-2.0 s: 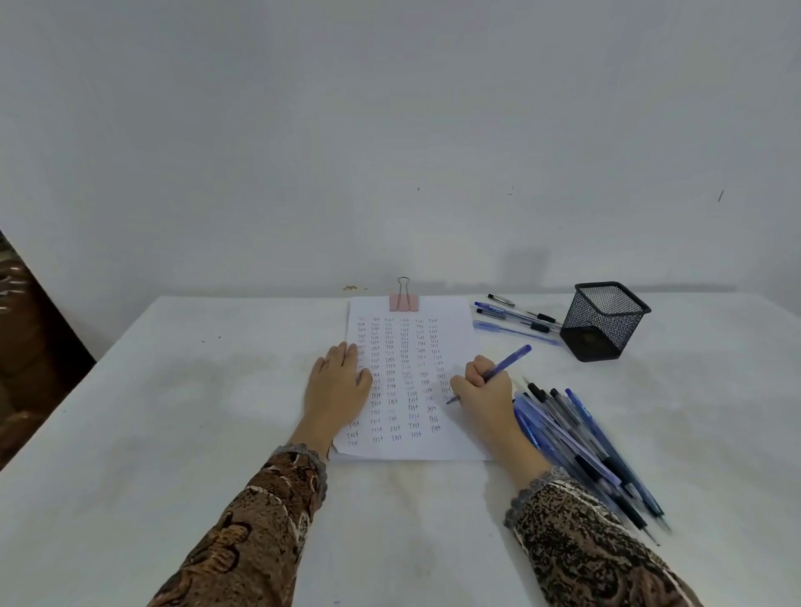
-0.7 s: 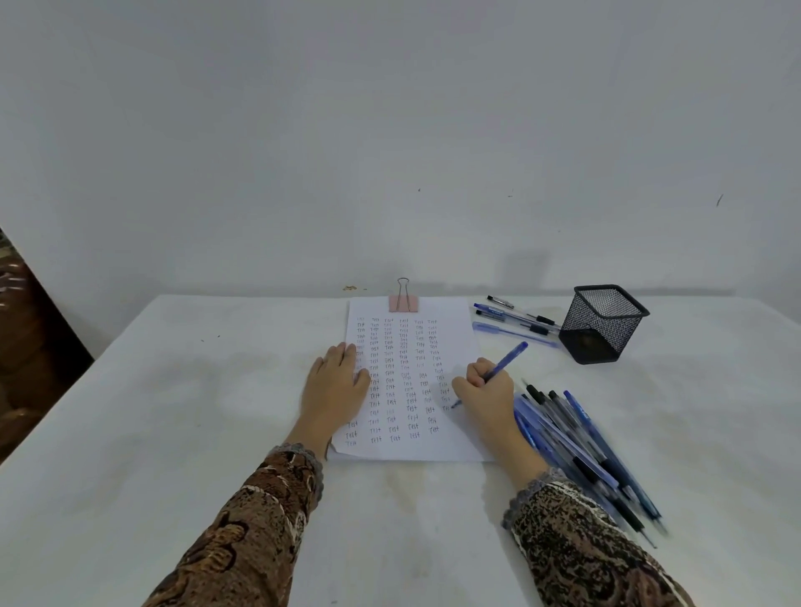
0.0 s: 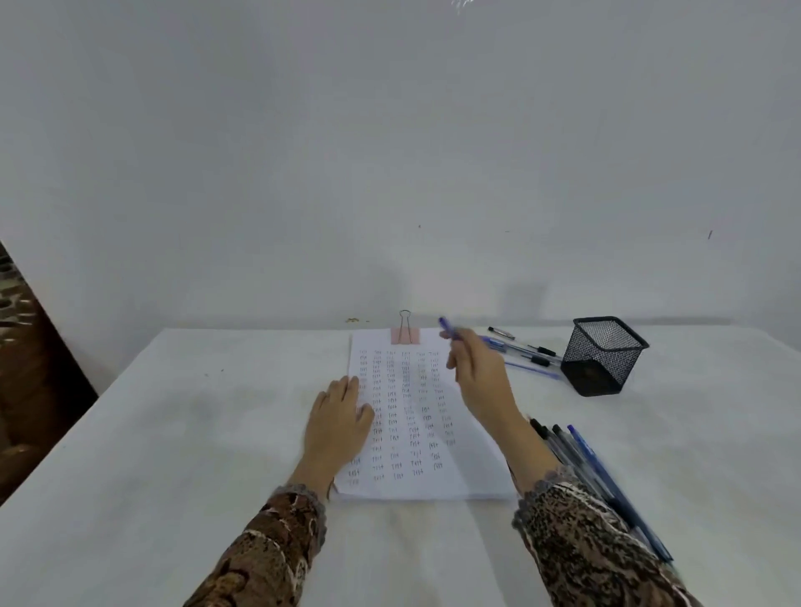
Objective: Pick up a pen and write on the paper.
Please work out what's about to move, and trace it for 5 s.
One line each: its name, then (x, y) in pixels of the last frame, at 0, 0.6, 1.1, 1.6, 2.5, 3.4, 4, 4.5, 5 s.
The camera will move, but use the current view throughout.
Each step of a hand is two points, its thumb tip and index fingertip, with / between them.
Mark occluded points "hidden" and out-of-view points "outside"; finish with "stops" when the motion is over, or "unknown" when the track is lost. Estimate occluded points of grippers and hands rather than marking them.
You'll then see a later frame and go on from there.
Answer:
blue ballpoint pen: (461, 340) (469, 402) (592, 482) hidden hidden hidden hidden hidden hidden
light blue capped pen: (526, 368) (526, 368) (526, 368) (517, 365) (437, 405) (433, 387) (421, 401) (492, 396) (490, 414)
left hand: (365, 399)/(353, 370) (366, 400)/(354, 370) (366, 400)/(355, 372) (367, 400)/(355, 372) (390, 407)/(390, 385) (384, 398)/(388, 391) (375, 394)/(383, 378) (371, 400)/(365, 375) (370, 402)/(365, 376)
right hand: (457, 338)/(438, 337) (455, 404)/(452, 399) (611, 470)/(566, 476) (530, 366)/(508, 357) (397, 403)/(399, 397) (461, 370)/(456, 371) (430, 406)/(432, 403) (456, 399)/(455, 407) (457, 399)/(466, 441)

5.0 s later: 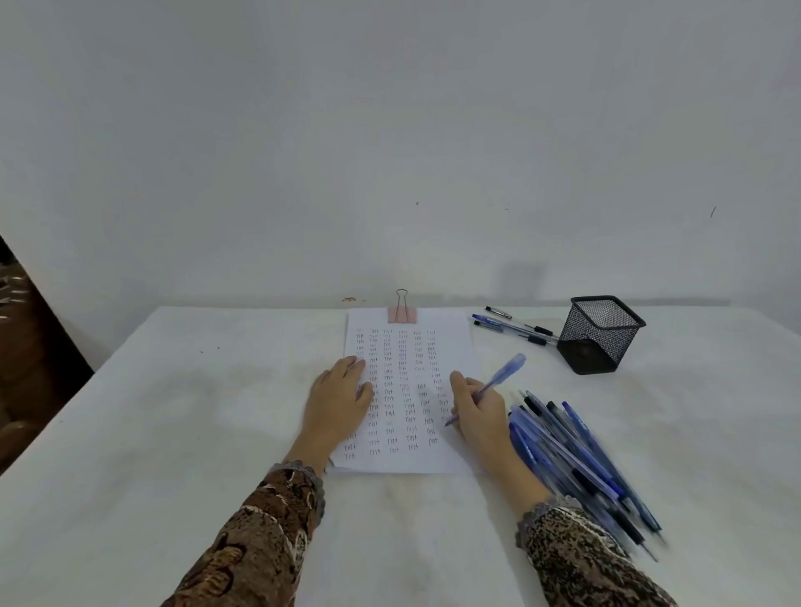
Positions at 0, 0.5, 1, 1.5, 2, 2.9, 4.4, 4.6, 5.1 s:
light blue capped pen: (486, 389) (483, 388) (483, 388) (484, 389) (499, 355) (428, 371) (420, 390) (468, 380) (574, 450)
left hand: (366, 378)/(362, 353) (366, 378)/(362, 353) (365, 379)/(361, 354) (364, 378)/(360, 352) (369, 377)/(364, 354) (391, 382)/(392, 386) (390, 384)/(392, 372) (385, 378)/(364, 339) (373, 381)/(360, 353)
right hand: (453, 375)/(462, 415) (451, 384)/(465, 410) (451, 385)/(471, 410) (454, 386)/(474, 410) (491, 340)/(476, 377) (409, 372)/(428, 381) (424, 388)/(419, 386) (470, 372)/(465, 375) (562, 433)/(563, 433)

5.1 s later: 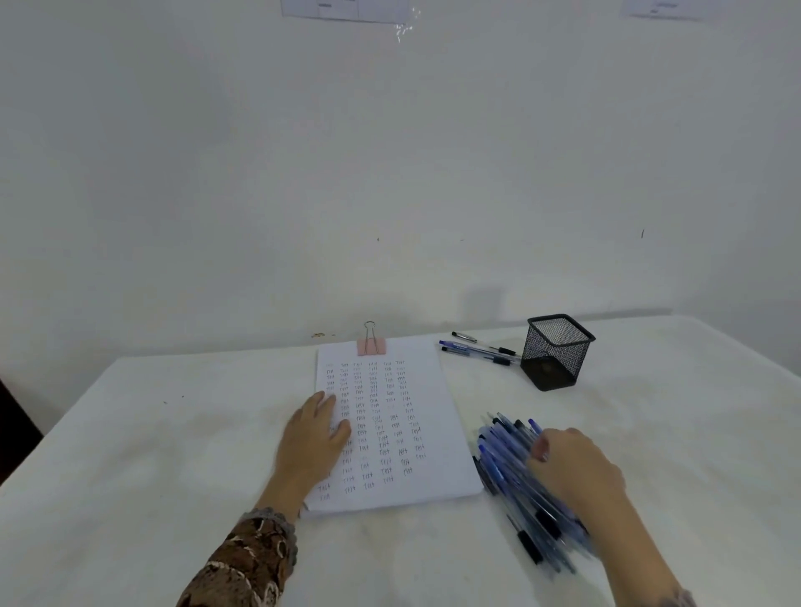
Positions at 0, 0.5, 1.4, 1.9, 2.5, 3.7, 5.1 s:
blue retractable pen: (474, 349) (471, 349) (474, 316) (441, 404) (452, 415) (455, 423) (469, 373)
left hand: (345, 417)/(331, 389) (346, 416)/(330, 388) (349, 418)/(331, 390) (350, 418)/(331, 390) (329, 413)/(321, 388) stops
right hand: (529, 450)/(530, 450) (481, 365)/(478, 360) (473, 318)/(461, 312) (487, 379)/(452, 419) (463, 387)/(425, 400) (429, 446)/(450, 444) (473, 353)/(456, 372)

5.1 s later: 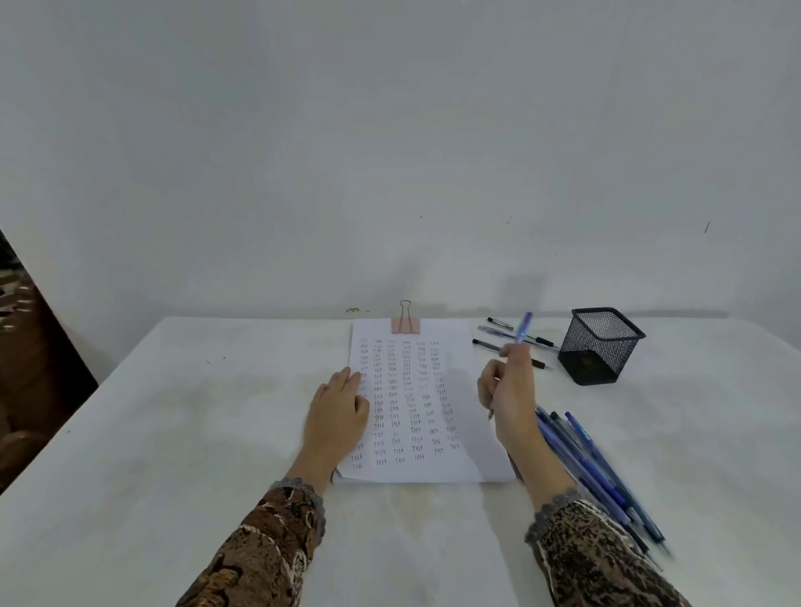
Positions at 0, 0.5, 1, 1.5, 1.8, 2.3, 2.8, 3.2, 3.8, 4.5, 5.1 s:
blue retractable pen: (511, 359) (432, 395) (433, 399) (594, 409) (599, 465) hidden hidden hidden hidden hidden hidden
black retractable pen: (511, 354) (511, 354) (511, 354) (511, 354) (511, 354) (510, 352) (516, 301) (519, 351) (509, 359) (502, 406) (488, 412)
left hand: (358, 390)/(357, 366) (378, 397)/(382, 389) (381, 403)/(386, 402) (353, 405)/(358, 392) (356, 399)/(349, 381) (355, 388)/(345, 362) (357, 390)/(345, 366) stops
right hand: (515, 340)/(496, 358) (405, 391)/(411, 396) (409, 402)/(415, 410) (564, 389)/(550, 387) (650, 473)/(576, 470) (512, 350)/(505, 342) (519, 279)/(504, 279) (570, 326)/(534, 357) (530, 338)/(487, 336) (460, 428)/(491, 419) (459, 433)/(481, 431)

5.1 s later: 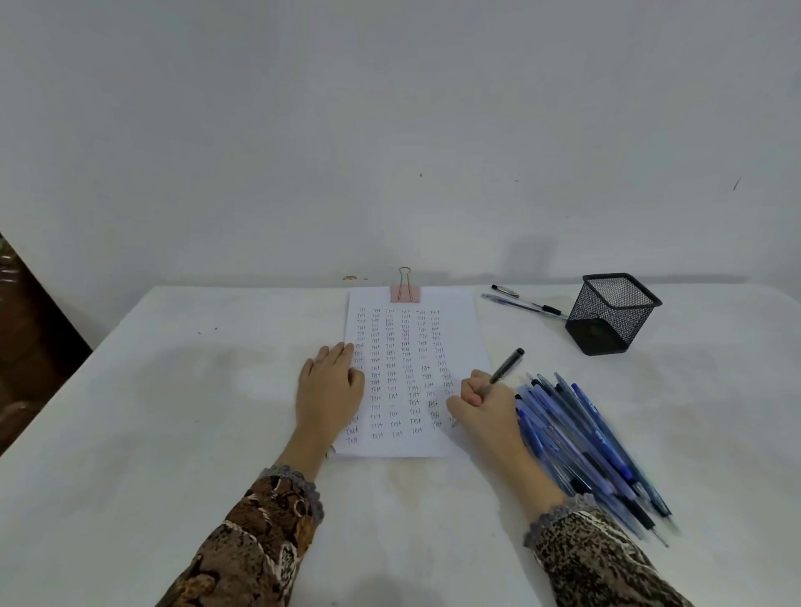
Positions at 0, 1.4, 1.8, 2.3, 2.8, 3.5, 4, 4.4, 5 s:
black retractable pen: (489, 384) (510, 390) (499, 370) (555, 355) (594, 434) hidden hidden hidden hidden
clear capped black pen: (523, 307) (523, 307) (523, 307) (523, 307) (523, 307) (517, 315) (437, 333) (434, 347) (431, 348)
left hand: (350, 364)/(347, 337) (350, 366)/(347, 339) (351, 363)/(347, 337) (350, 364)/(347, 337) (352, 365)/(347, 338) (352, 365)/(346, 346) (374, 356)/(372, 352) (383, 361)/(382, 371) (381, 359)/(382, 368)
right hand: (459, 406)/(481, 404) (468, 402)/(494, 408) (508, 350)/(498, 345) (557, 339)/(538, 337) (555, 403)/(562, 386) (501, 306)/(504, 300) (404, 329)/(395, 331) (401, 354)/(410, 353) (464, 328)/(452, 337)

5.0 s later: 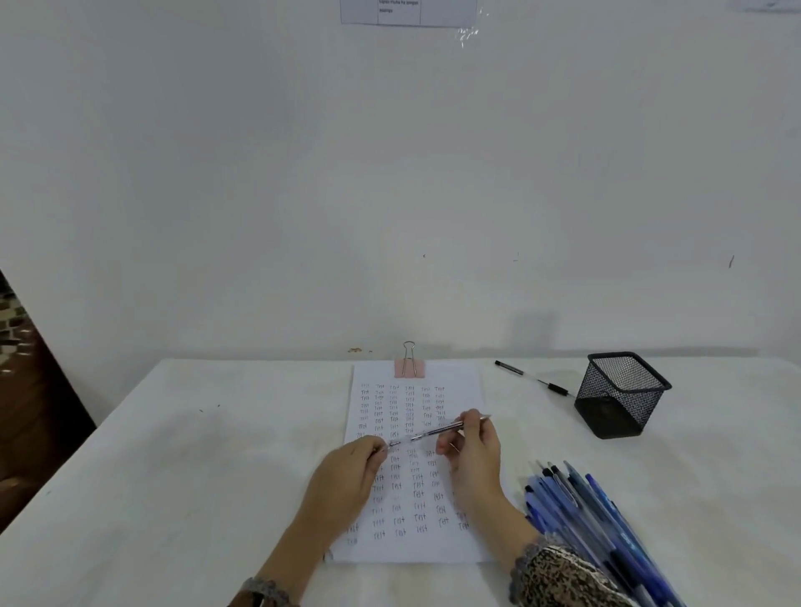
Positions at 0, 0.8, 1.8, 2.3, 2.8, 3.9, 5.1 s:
clear capped black pen: (436, 432) (421, 434) (500, 359) (489, 360) (489, 359) (497, 338) (453, 410)
left hand: (384, 445)/(385, 454) (377, 441)/(383, 444) (361, 443)/(349, 408) (363, 436)/(348, 406) (363, 439)/(349, 406) (361, 442)/(351, 405) (378, 451)/(382, 445)
right hand: (470, 411)/(457, 421) (431, 425)/(432, 423) (464, 375)/(484, 369) (459, 379)/(475, 372) (460, 378)/(476, 374) (490, 328)/(481, 354) (474, 390)/(454, 402)

